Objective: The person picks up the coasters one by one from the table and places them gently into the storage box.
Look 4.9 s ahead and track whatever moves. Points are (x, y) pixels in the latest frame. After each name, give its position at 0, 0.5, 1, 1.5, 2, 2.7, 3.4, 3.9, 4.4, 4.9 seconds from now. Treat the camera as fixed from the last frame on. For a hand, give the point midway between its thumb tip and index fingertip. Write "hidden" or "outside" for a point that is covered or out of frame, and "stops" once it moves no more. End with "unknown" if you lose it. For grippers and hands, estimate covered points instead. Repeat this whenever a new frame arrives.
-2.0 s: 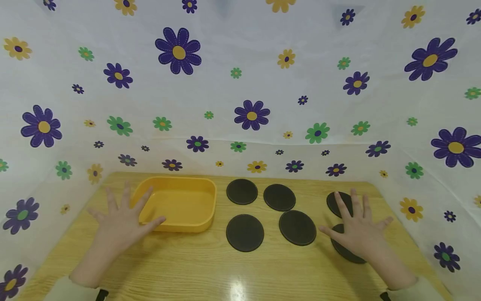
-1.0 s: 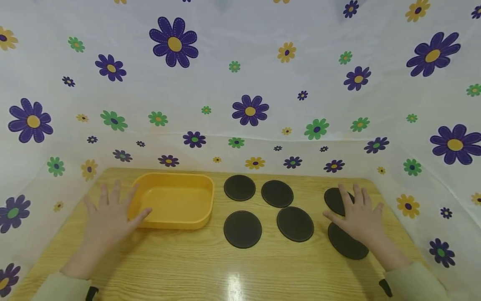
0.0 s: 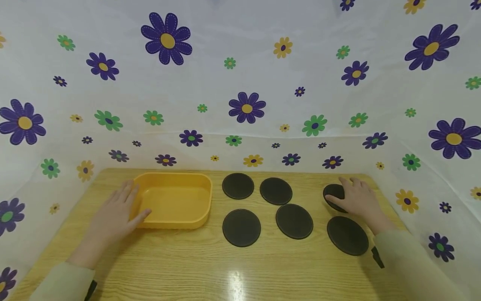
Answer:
round black coaster: (338, 198) (338, 198) (338, 198) (337, 197) (331, 194) (307, 185) (272, 182) (236, 185) (209, 188) (190, 190)
right hand: (332, 186) (330, 189) (331, 191) (329, 192) (323, 190) (299, 182) (265, 180) (231, 186) (204, 188) (186, 191)

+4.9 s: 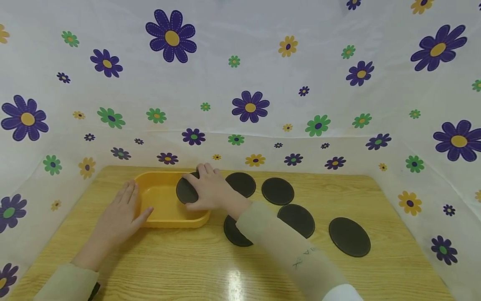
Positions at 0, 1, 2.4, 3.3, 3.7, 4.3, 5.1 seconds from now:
round black coaster: (192, 189) (187, 202) stops
right hand: (188, 190) (181, 200) (218, 175) (255, 178) (263, 183) (266, 187) (267, 184)

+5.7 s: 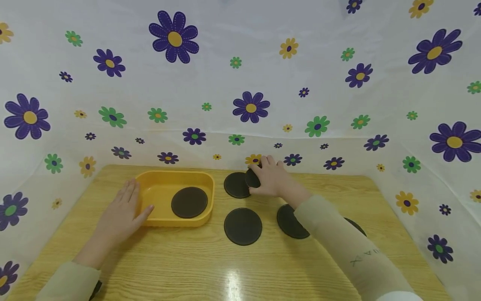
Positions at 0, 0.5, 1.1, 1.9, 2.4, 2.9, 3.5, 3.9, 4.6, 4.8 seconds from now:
round black coaster: (260, 178) (237, 178) (210, 185) (186, 197) (186, 199) (189, 202) stops
right hand: (250, 176) (228, 176) (203, 186) (178, 195) (178, 198) (180, 199) (186, 192) (198, 183) (222, 175) (225, 178)

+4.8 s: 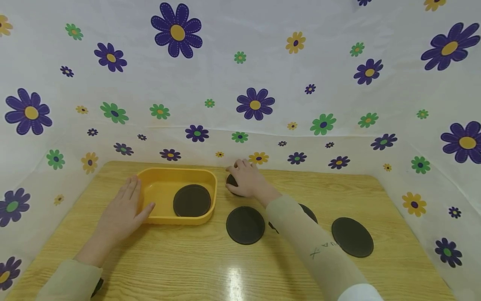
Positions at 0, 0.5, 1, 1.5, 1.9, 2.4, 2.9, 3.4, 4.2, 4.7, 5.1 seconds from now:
round black coaster: (242, 183) (242, 182) (242, 183) (242, 184) (240, 176) (227, 175) (207, 180) (190, 188) (190, 198) stops
right hand: (228, 176) (232, 181) (232, 183) (233, 184) (231, 176) (219, 174) (200, 180) (183, 189) (182, 196) (181, 195) (185, 193)

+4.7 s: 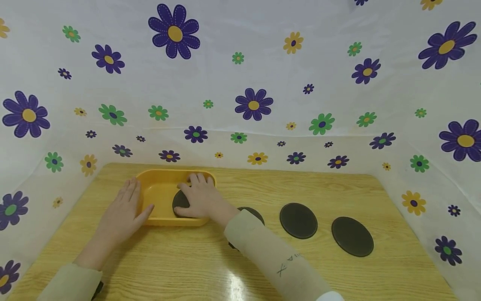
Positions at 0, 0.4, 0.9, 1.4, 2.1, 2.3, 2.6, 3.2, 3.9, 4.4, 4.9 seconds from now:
round black coaster: (246, 227) (246, 227) (246, 227) (246, 227) (246, 227) (245, 225) (245, 225) (240, 220) (217, 201) (199, 197) (190, 198)
right hand: (180, 196) (184, 194) (202, 194) (222, 210) (231, 225) (231, 226) (231, 226) (228, 219) (206, 204) (191, 200) (181, 197)

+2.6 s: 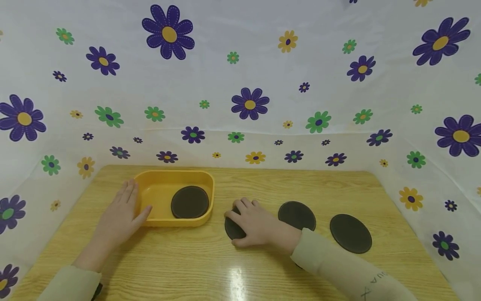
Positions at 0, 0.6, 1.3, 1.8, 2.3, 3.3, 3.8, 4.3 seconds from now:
round black coaster: (243, 224) (238, 220) (215, 201) (197, 197) (188, 198) (189, 202) stops
right hand: (230, 225) (227, 219) (204, 204) (189, 200) (179, 198) (180, 200) (181, 196) (187, 196)

